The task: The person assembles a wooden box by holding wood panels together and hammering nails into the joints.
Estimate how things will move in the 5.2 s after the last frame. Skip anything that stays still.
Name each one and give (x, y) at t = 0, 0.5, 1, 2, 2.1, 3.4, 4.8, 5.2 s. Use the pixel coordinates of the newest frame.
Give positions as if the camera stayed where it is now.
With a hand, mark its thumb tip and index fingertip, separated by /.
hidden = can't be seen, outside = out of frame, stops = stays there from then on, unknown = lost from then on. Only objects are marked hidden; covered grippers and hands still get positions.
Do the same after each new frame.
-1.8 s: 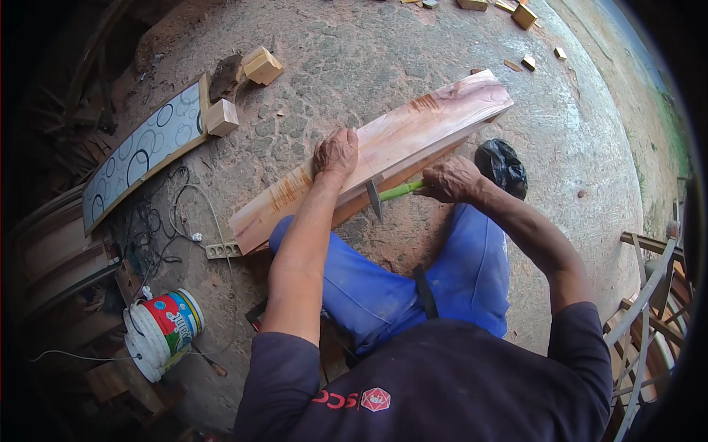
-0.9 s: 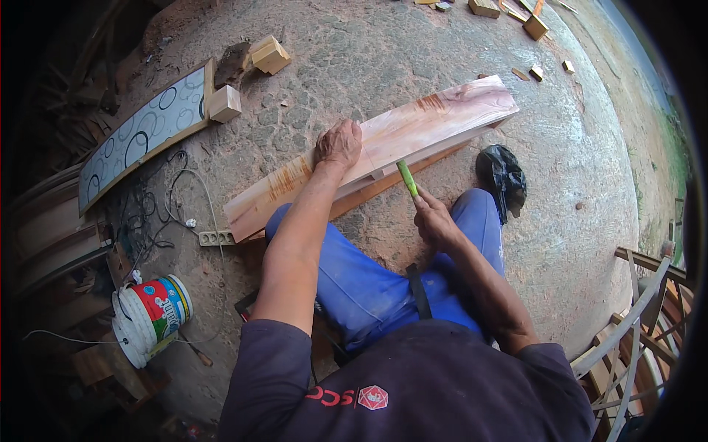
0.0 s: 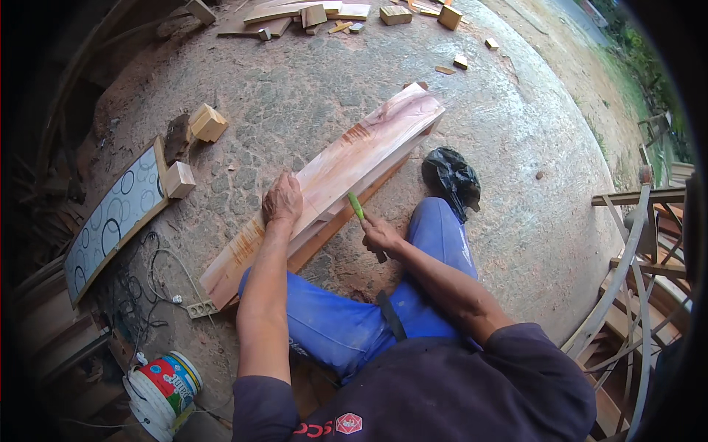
hammer with green handle: (357, 208) (359, 215) (359, 215) (359, 215) (359, 215) (355, 200) (339, 208) (334, 206)
small metal nail: hidden hidden hidden (394, 221) (373, 222) (311, 211) (316, 208) (315, 206)
left hand: (292, 175)/(290, 176) (289, 179)/(287, 180) (287, 180)/(284, 186) (385, 229)/(391, 215) (363, 227)/(364, 214) (314, 199)/(311, 201) (316, 200)/(313, 196) (322, 209)/(317, 198)
right hand: (367, 219)/(364, 205) (465, 193)/(462, 186) (450, 191)/(451, 191) (395, 214)/(396, 210) (375, 208)/(373, 202) (379, 230)/(370, 203) (378, 230)/(354, 204) (376, 231)/(353, 205)

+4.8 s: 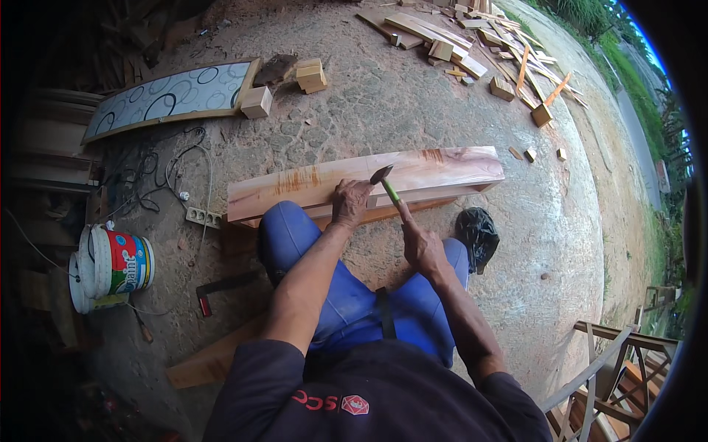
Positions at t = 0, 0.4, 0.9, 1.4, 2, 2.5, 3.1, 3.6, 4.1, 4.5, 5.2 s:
hammer with green handle: (394, 197) (390, 193) (392, 194) (396, 197) (401, 199) (402, 198) (438, 170) (435, 167) (415, 206) (407, 207) (399, 208)
left hand: (370, 186)/(369, 182) (369, 197)/(370, 186) (366, 197)/(371, 186) (364, 206)/(363, 171) (351, 204)/(343, 157) (350, 205)/(341, 158) (374, 164)/(360, 162) (391, 160)/(367, 158) (391, 156)/(369, 157) (387, 153)/(366, 158) (389, 150)/(372, 159)
right hand: (410, 233)/(407, 200) (407, 233)/(406, 201) (406, 234)/(401, 201) (408, 238)/(409, 206) (414, 230)/(415, 199) (404, 239)/(414, 212) (419, 186)/(422, 181) (426, 192)/(428, 188) (433, 214)/(447, 204) (423, 214)/(440, 206) (400, 225)/(403, 211)

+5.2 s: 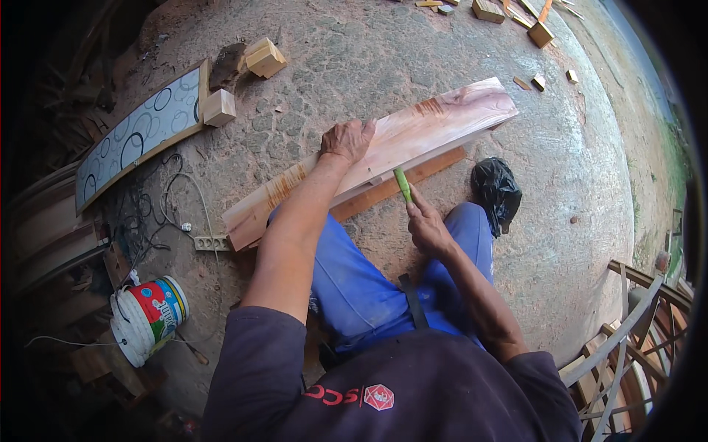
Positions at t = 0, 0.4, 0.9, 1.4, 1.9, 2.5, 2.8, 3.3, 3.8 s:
hammer with green handle: (404, 186) (430, 174) (405, 187) (403, 192) (405, 190) (419, 155) (404, 113) (397, 112) (396, 112)
left hand: (375, 121)/(360, 133) (376, 122)/(360, 133) (375, 122)/(359, 134) (376, 122)/(360, 133) (375, 122)/(360, 135) (370, 122)/(358, 134) (369, 123)/(360, 132) (369, 184)/(358, 140) (371, 186)/(360, 142)
right hand: (409, 207)/(410, 186) (425, 202)/(428, 181) (413, 211)/(410, 198) (424, 195)/(423, 189) (423, 189)/(425, 185) (410, 178)/(411, 165) (392, 132)/(394, 135) stops

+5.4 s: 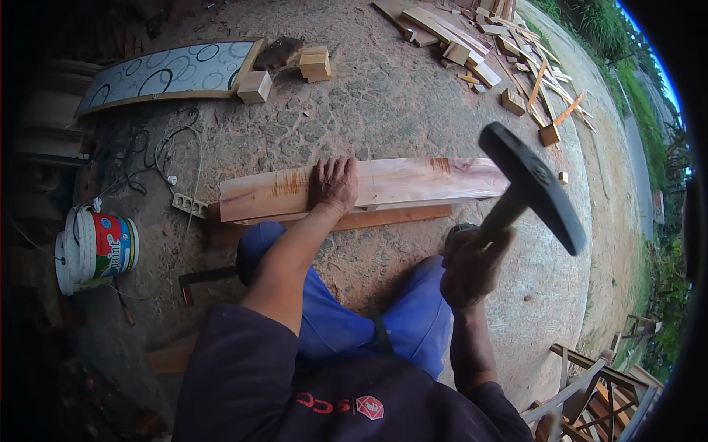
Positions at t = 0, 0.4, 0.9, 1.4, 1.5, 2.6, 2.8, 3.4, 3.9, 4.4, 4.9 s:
hammer with green handle: (503, 215) (424, 214) (404, 222) (394, 213) (453, 181) (395, 214) (409, 235) (414, 272) (414, 272) (414, 272) (401, 260)
long wooden box: (368, 187) (375, 186) (382, 185) (373, 184) (364, 188) (372, 183) (388, 184) (403, 185) (394, 181) (402, 188) (379, 181)
left hand: (355, 173)/(355, 158) (360, 175)/(360, 157) (368, 175)/(369, 157) (359, 159)/(360, 142) (349, 173)/(350, 157) (353, 158)/(354, 139) (369, 168)/(366, 156) (379, 167)/(365, 158) (367, 155)/(363, 147) (443, 245)/(442, 242) (348, 151)/(344, 152)
right hand: (440, 242)/(448, 223) (421, 249)/(431, 221) (413, 258)/(414, 236) (403, 246)/(406, 215) (431, 226)/(456, 194) (405, 246)/(410, 213) (403, 268)/(413, 242) (471, 271)/(470, 267) (466, 263)/(468, 268) (467, 243)/(461, 247) (401, 263)/(407, 256)

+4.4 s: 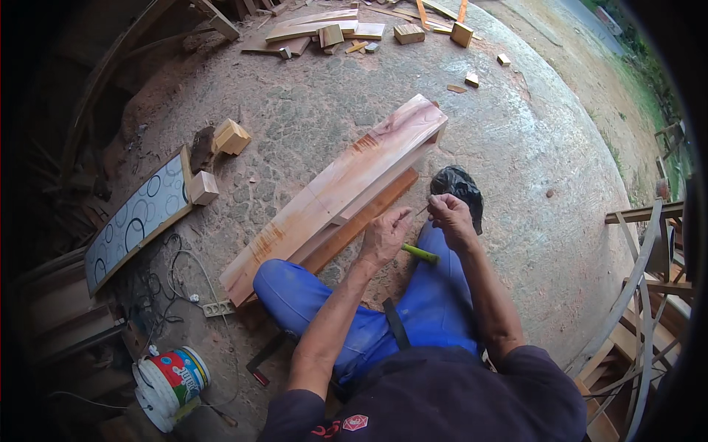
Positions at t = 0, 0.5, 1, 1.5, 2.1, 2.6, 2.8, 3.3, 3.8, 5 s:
hammer with green handle: (415, 251) (399, 248) (391, 263) (389, 263) (300, 201) (264, 212) (292, 196) (357, 178) (350, 184) (320, 185)
long wooden box: (340, 197) (324, 203) (328, 218) (329, 220) (325, 221) (325, 224) (325, 223) (326, 212) (320, 205) (325, 203)
small metal nail: (420, 211) hidden hidden hidden hidden hidden hidden hidden (314, 184) (318, 181)
left hand: (408, 217)/(408, 214) (288, 196)/(287, 198) (322, 222)/(318, 223) (325, 227)/(322, 229) (302, 230)/(301, 232) (300, 234)/(298, 235) (299, 231)/(298, 233) (301, 196)/(299, 201) (316, 186)/(313, 186) (320, 186)/(317, 185)
right hand: (434, 197)/(433, 204) (402, 250)/(405, 239) (396, 276)/(392, 254) (401, 279)/(403, 270) (321, 177)/(303, 189) (300, 194)/(301, 195) (312, 187)/(309, 184) (373, 200)/(373, 183) (368, 210)/(367, 191) (357, 207)/(337, 179)

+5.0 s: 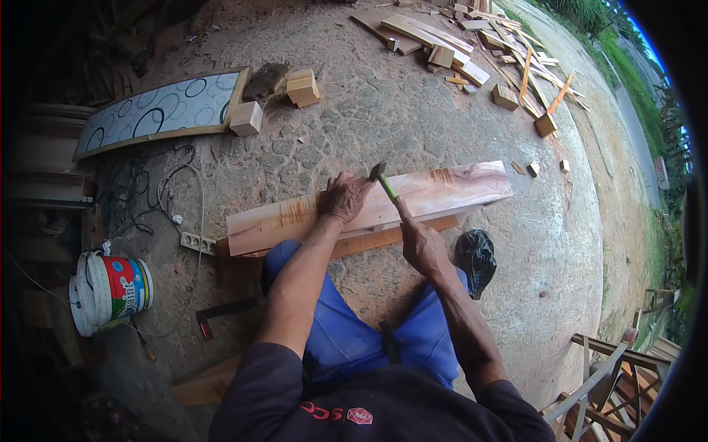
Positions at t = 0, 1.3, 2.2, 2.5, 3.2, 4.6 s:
hammer with green handle: (391, 192) (401, 195) (401, 198) (590, 264) (397, 167) (407, 274)
long wooden box: (374, 207) (380, 205) (379, 207) (370, 211) (367, 208) (391, 196)
left hand: (372, 188)/(369, 185) (348, 189)/(346, 190) (348, 186)/(345, 187) (345, 191)/(340, 192) (338, 179)/(332, 194) (323, 207)/(341, 207)
right hand: (406, 229)/(404, 195) (414, 222)/(414, 191) (414, 238)/(413, 207) (465, 212)/(498, 171) (407, 225)/(411, 188) (397, 283)/(400, 281)

